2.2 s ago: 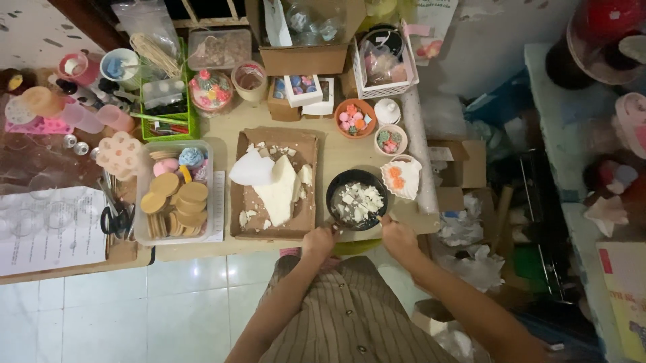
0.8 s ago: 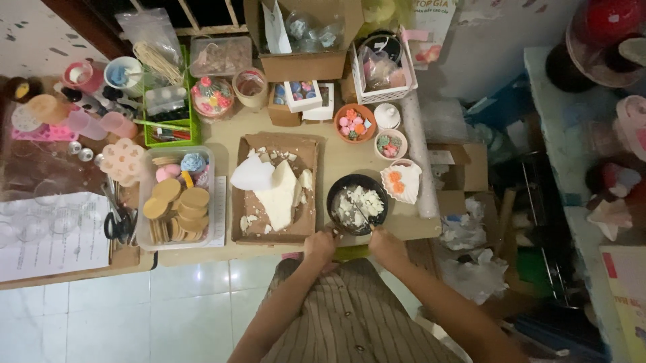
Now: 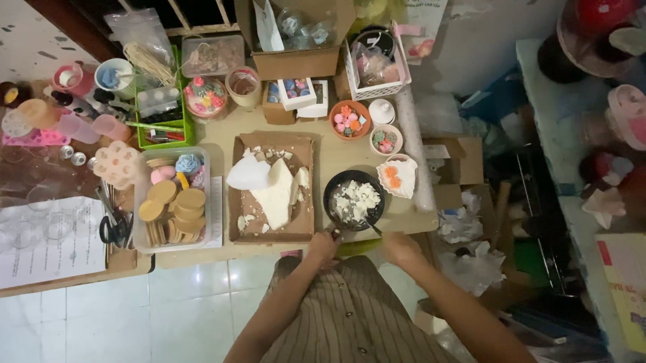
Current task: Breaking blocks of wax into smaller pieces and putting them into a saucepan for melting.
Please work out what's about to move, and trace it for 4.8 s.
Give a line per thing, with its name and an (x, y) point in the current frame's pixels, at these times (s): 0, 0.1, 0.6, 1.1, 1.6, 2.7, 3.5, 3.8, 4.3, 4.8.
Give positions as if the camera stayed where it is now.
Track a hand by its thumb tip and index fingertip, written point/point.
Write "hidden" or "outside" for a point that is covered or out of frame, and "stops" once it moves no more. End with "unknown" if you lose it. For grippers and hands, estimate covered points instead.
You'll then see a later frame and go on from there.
knife with wooden handle: (371, 226) (366, 223) (370, 219) (367, 220) (372, 212) (364, 209) (362, 208) (360, 215) (364, 209) (364, 208)
left hand: (343, 239)/(329, 241) (343, 239)/(328, 239) (332, 236)/(326, 238) (336, 237)/(325, 240) (333, 233)/(322, 229) (309, 221)/(302, 202) stops
right hand: (387, 240)/(387, 239) (380, 236)/(382, 239) (382, 237)/(387, 236) (378, 237)/(383, 237) (380, 226)/(383, 224) (375, 221)/(379, 217) (372, 221)/(378, 222) (371, 226)/(375, 225) (373, 219)/(379, 223) (375, 221)/(380, 223)

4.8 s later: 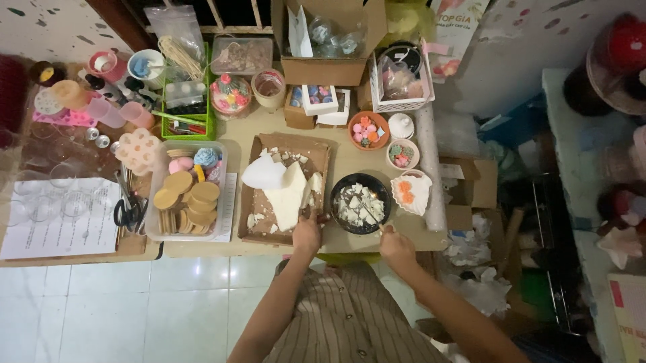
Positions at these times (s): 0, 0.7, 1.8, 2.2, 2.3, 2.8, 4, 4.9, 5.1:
knife with wooden handle: (374, 219) (373, 221) (370, 226) (371, 227) (372, 227) (383, 226) (376, 230) (324, 205) (320, 202)
left hand: (316, 224)/(313, 206) (314, 224)/(315, 209) (324, 225)/(318, 204) (320, 227)/(318, 212) (318, 228)/(319, 213) (333, 230)/(323, 219) (336, 233)/(326, 220) (289, 180)/(290, 168) (296, 161)/(294, 149)
right hand: (384, 233)/(389, 236) (382, 237)/(385, 237) (382, 243)/(381, 241) (378, 241)/(382, 243) (378, 241)/(384, 243) (394, 239)/(395, 242) (381, 243)/(385, 242) (333, 221)/(337, 226) (324, 216)/(329, 224)

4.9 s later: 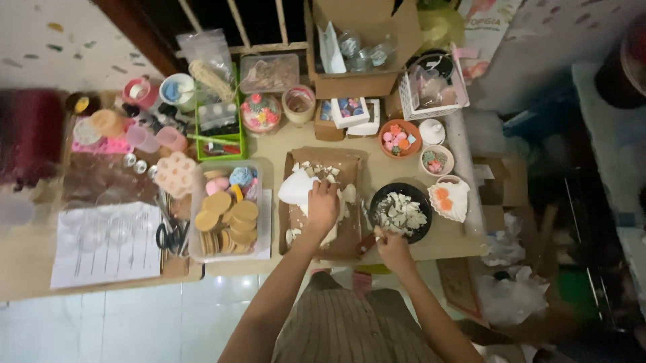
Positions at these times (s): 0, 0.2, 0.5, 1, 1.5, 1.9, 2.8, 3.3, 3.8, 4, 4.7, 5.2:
knife with wooden handle: (368, 219) (365, 216) (355, 206) (359, 199) (416, 244) (412, 250) (421, 263) (414, 237) (412, 226) (421, 224) (411, 233) (413, 232)
left hand: (335, 197)/(335, 185) (341, 178)/(338, 166) (304, 208)/(304, 197) (299, 242)/(297, 236) (375, 251)/(363, 226) (378, 246)/(369, 241) (381, 247)/(372, 237) (380, 244)/(372, 239) (381, 244)/(372, 239) (381, 246)/(371, 240) (377, 243)/(370, 238) (381, 246)/(370, 239)
right hand: (380, 236)/(383, 239) (371, 231)/(375, 238) (361, 219)/(363, 223) (365, 210)/(369, 217) (421, 253)/(410, 260) (418, 258)/(413, 266) (436, 283)/(430, 289) (420, 258)/(419, 247) (420, 238)/(421, 239) (431, 239)/(432, 241) (422, 242)/(424, 241) (421, 242)/(424, 246)

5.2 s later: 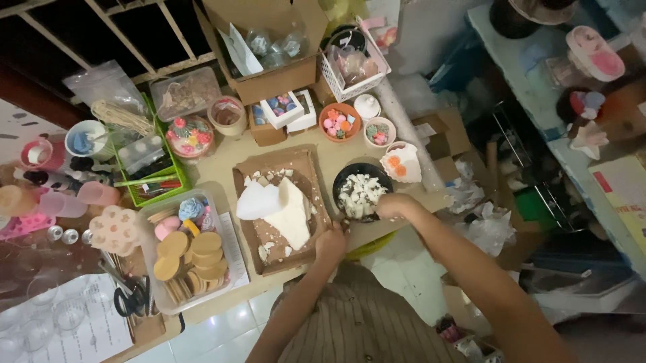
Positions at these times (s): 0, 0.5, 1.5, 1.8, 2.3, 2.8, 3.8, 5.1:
right hand: (381, 212)/(385, 215) (396, 213)/(391, 210) (390, 216)/(390, 215) (391, 208)/(392, 208) (395, 210)/(390, 206) (393, 212)/(387, 206) (390, 217)/(389, 217) (388, 212)/(390, 212)

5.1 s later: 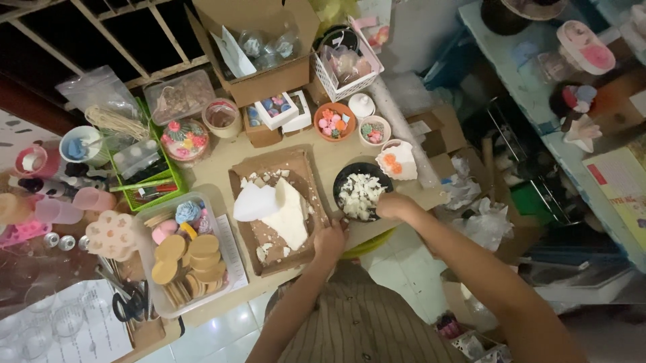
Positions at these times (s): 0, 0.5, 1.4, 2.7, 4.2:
knife with wooden handle: (371, 209) (378, 200) (375, 211) (369, 211) (307, 208)
left hand: (348, 231)/(333, 221) (349, 230)/(334, 225) (349, 230)/(335, 223) (347, 231)/(333, 222) (301, 248)/(290, 247)
right hand: (385, 211)/(387, 210) (392, 210)/(394, 208) (387, 216)/(388, 216) (384, 221)/(378, 219) (325, 223)/(318, 207)

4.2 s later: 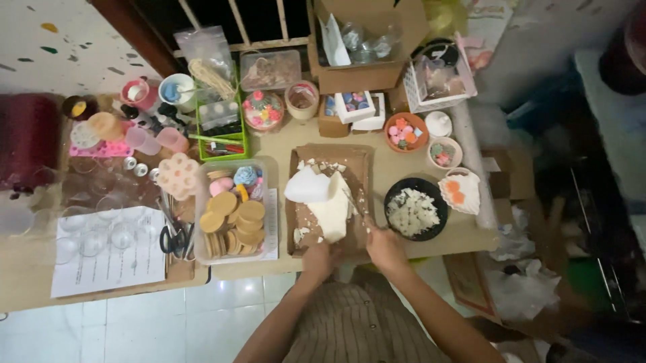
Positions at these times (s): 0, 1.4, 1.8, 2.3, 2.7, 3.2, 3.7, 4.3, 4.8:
knife with wooden handle: (359, 215) (347, 201) (360, 181) (363, 192) (361, 192) (363, 186) (415, 223) (447, 237) (449, 251)
broken white wax piece: hidden (350, 172) (350, 172) (350, 172) (349, 169) (349, 169) (403, 188) hidden hidden
left hand: (339, 250)/(329, 245) (313, 253)/(304, 238) (313, 252)/(306, 232) (325, 217)/(321, 211) (348, 175)/(349, 172) (345, 174)/(348, 173) (397, 200)/(401, 196) (355, 170)/(359, 154) (357, 173)/(356, 169)
right hand: (373, 235)/(370, 217) (356, 205)/(358, 205) (375, 198)/(369, 194) (371, 204)/(372, 206) (367, 200)/(370, 206) (369, 195)/(368, 202) (422, 238)/(421, 238) (449, 263)/(450, 261) (453, 274)/(452, 272)

